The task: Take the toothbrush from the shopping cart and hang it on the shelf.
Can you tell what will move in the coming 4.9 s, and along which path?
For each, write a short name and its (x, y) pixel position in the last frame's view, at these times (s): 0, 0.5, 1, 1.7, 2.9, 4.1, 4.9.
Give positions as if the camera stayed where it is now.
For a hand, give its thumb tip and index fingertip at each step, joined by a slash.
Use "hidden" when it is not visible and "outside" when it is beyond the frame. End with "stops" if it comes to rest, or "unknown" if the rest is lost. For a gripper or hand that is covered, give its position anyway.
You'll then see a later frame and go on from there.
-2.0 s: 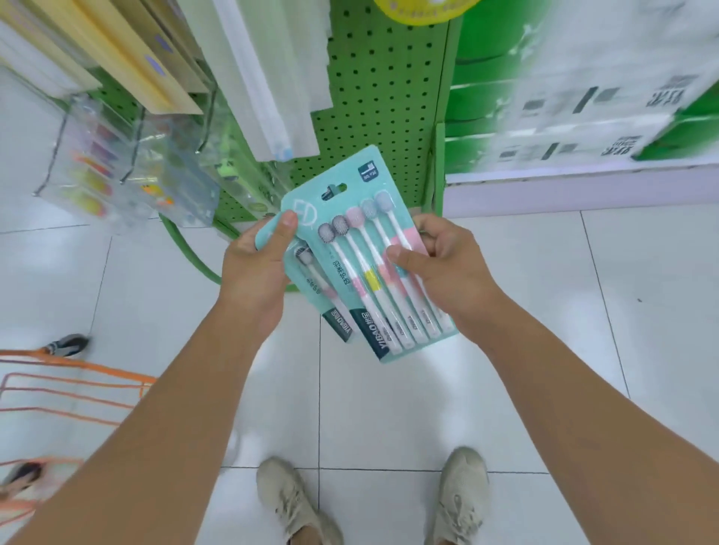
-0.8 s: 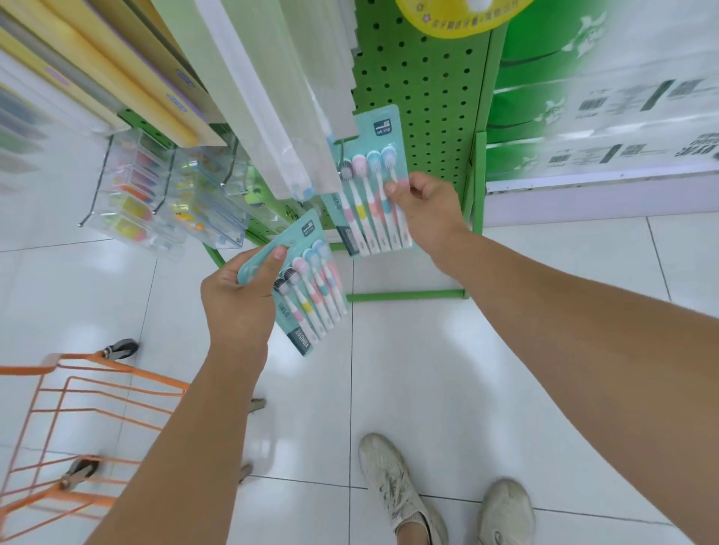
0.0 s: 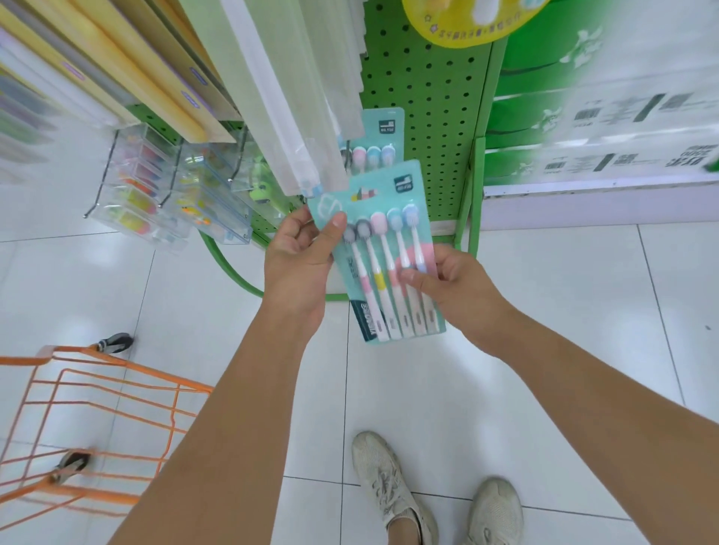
teal five-toothbrush pack: (380, 253) (367, 224) (377, 140) (358, 114) stops
teal five-toothbrush pack: hidden hidden hidden hidden outside hidden (412, 362)
teal five-toothbrush pack: hidden hidden hidden hidden outside hidden (350, 381)
left hand: (343, 218)/(333, 210) (327, 219)/(327, 206) (332, 280)/(329, 271) (313, 361)/(320, 360) outside unknown
right hand: (403, 273)/(396, 267) (387, 236)/(379, 236) (384, 141)/(395, 162) (403, 304)/(406, 309) outside unknown

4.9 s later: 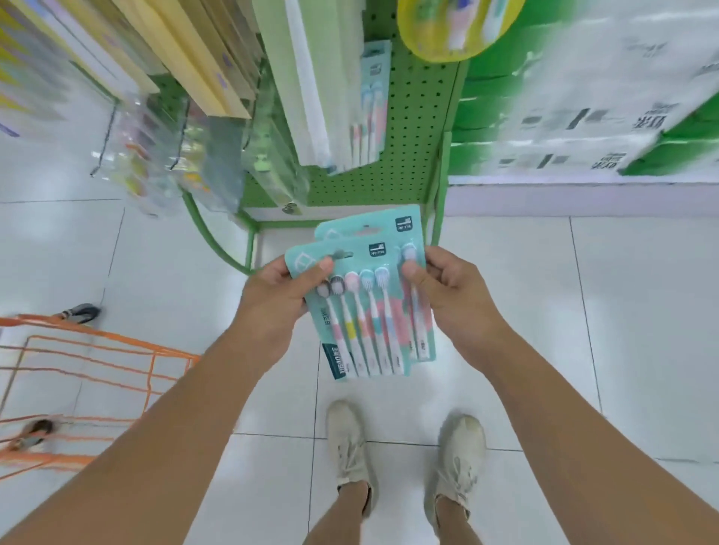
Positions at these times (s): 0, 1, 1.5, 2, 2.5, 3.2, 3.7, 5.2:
teal five-toothbrush pack: (404, 275) (346, 201) (355, 160) (369, 143) (369, 143) (369, 143) (369, 143) hidden
teal five-toothbrush pack: (354, 306) (343, 270) (341, 265) (359, 233) (357, 216) (352, 198) (355, 173) hidden
left hand: (332, 262)/(333, 263) (320, 242)/(330, 236) (319, 234)/(327, 227) (325, 203)/(335, 196) (317, 178)/(328, 169) (313, 165)/(324, 169) (318, 172)/(323, 163) outside
right hand: (410, 265)/(398, 253) (369, 188)/(361, 182) (367, 147)/(365, 144) (380, 233)/(373, 217) (380, 215)/(372, 198) (376, 204)/(368, 188) (377, 178)/(370, 172) outside

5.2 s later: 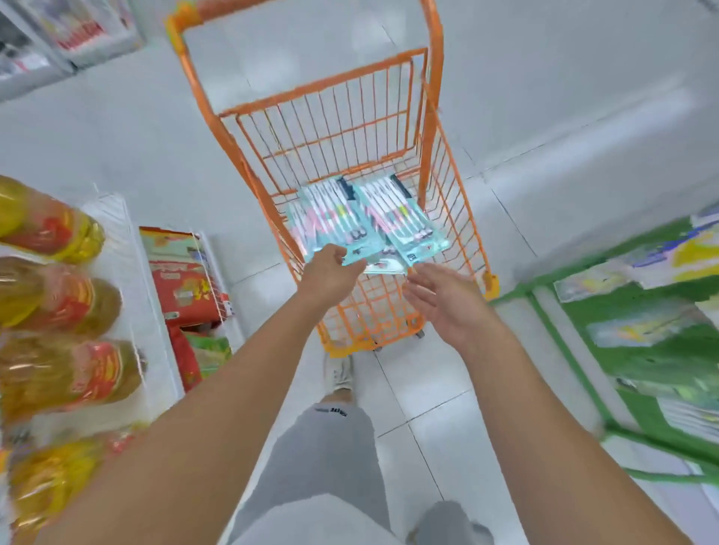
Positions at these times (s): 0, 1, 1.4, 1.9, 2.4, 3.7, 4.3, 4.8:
teal five-toothbrush pack: (399, 217) (399, 200) (456, 170) outside outside (712, 473) outside outside
teal five-toothbrush pack: (338, 219) (327, 218) (387, 164) (684, 400) outside (647, 472) (649, 465) (673, 477)
left hand: (364, 257)/(346, 252) (334, 226)/(357, 223) (380, 176)/(390, 157) (678, 401)/(705, 381) outside/(713, 540) (652, 479)/(650, 466) (653, 474)/(652, 455) (683, 478)/(674, 459)
right hand: (411, 268)/(414, 269) (415, 232)/(418, 227) (495, 161)/(489, 156) outside outside outside outside (698, 491)/(702, 475)

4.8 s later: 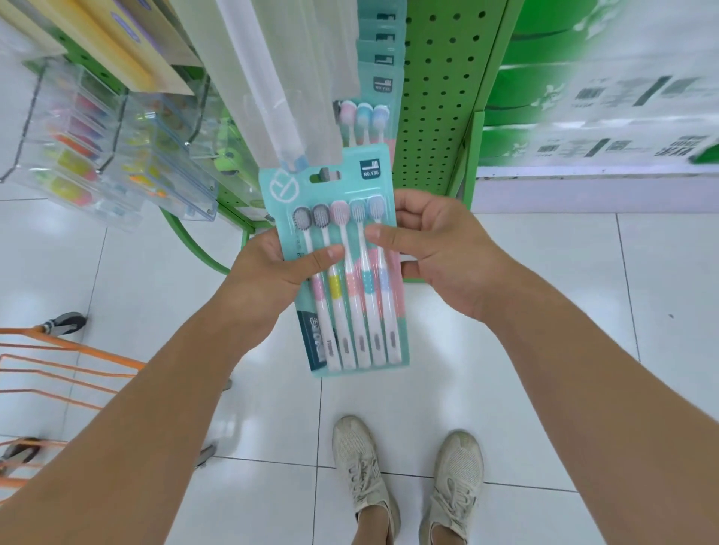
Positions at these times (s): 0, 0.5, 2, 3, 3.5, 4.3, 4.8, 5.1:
teal five-toothbrush pack: (340, 261) (343, 229) hidden hidden hidden (340, 156) stops
teal five-toothbrush pack: outside outside outside outside outside hidden hidden (189, 519)
left hand: (340, 250)/(339, 232) (335, 242)/(336, 228) outside outside outside unknown
right hand: (370, 237)/(362, 212) (378, 229)/(371, 196) unknown

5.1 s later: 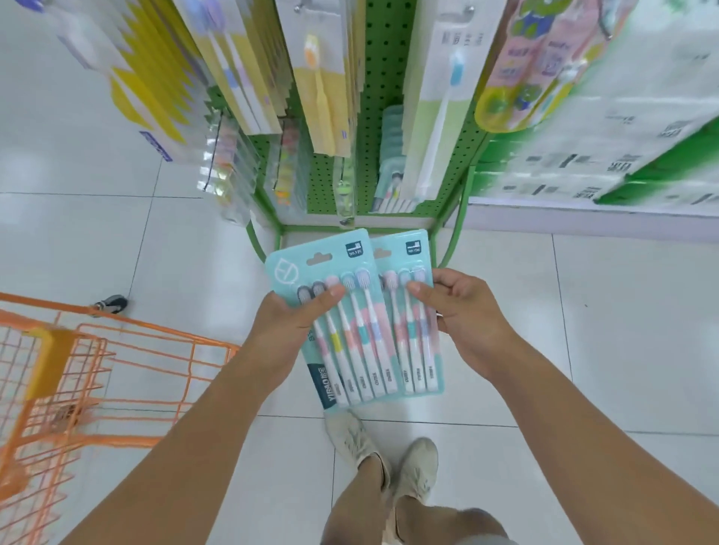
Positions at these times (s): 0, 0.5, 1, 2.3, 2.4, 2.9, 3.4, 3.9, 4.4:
teal five-toothbrush pack: (404, 315) (407, 264) (412, 240) (425, 193) (425, 193) (425, 193) hidden hidden hidden
teal five-toothbrush pack: (339, 319) (364, 290) (390, 276) (402, 240) (404, 237) (413, 229) (409, 214) (413, 205) (411, 202)
left hand: (342, 288)/(335, 282) (362, 271)/(358, 280) (385, 260)/(378, 254) (388, 223)/(390, 221) (388, 221)/(390, 224) (404, 208)/(402, 205) (393, 199)/(393, 197) (394, 195)/(384, 190) (391, 195)/(375, 191)
right hand: (410, 286)/(404, 277) (423, 248)/(419, 240) (428, 234)/(422, 225) (438, 197)/(438, 209) (440, 210)/(433, 215) (427, 220)/(424, 210) (424, 208)/(424, 200) (427, 205)/(432, 202) (426, 206)/(432, 203)

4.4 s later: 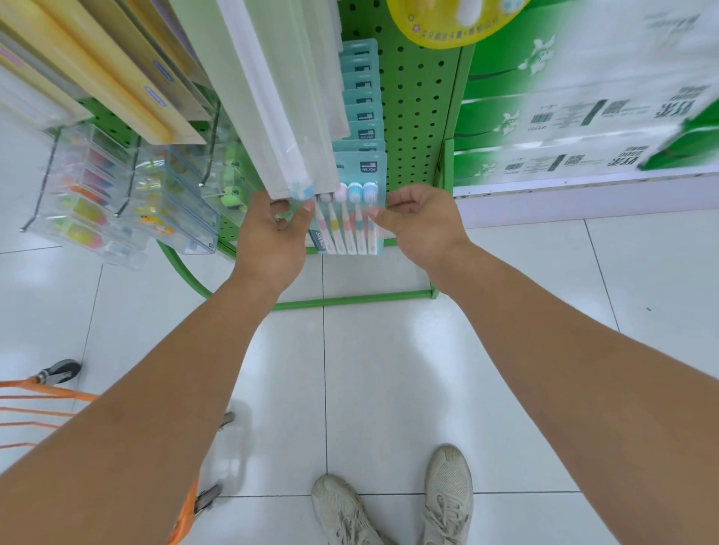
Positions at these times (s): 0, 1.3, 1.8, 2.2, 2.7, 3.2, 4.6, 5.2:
teal five-toothbrush pack: (346, 205) hidden hidden hidden hidden (349, 146) stops
teal five-toothbrush pack: hidden outside outside hidden hidden hidden (354, 238) (350, 216)
left hand: (308, 198)/(290, 195) outside outside unknown
right hand: (370, 207)/(383, 202) outside outside unknown

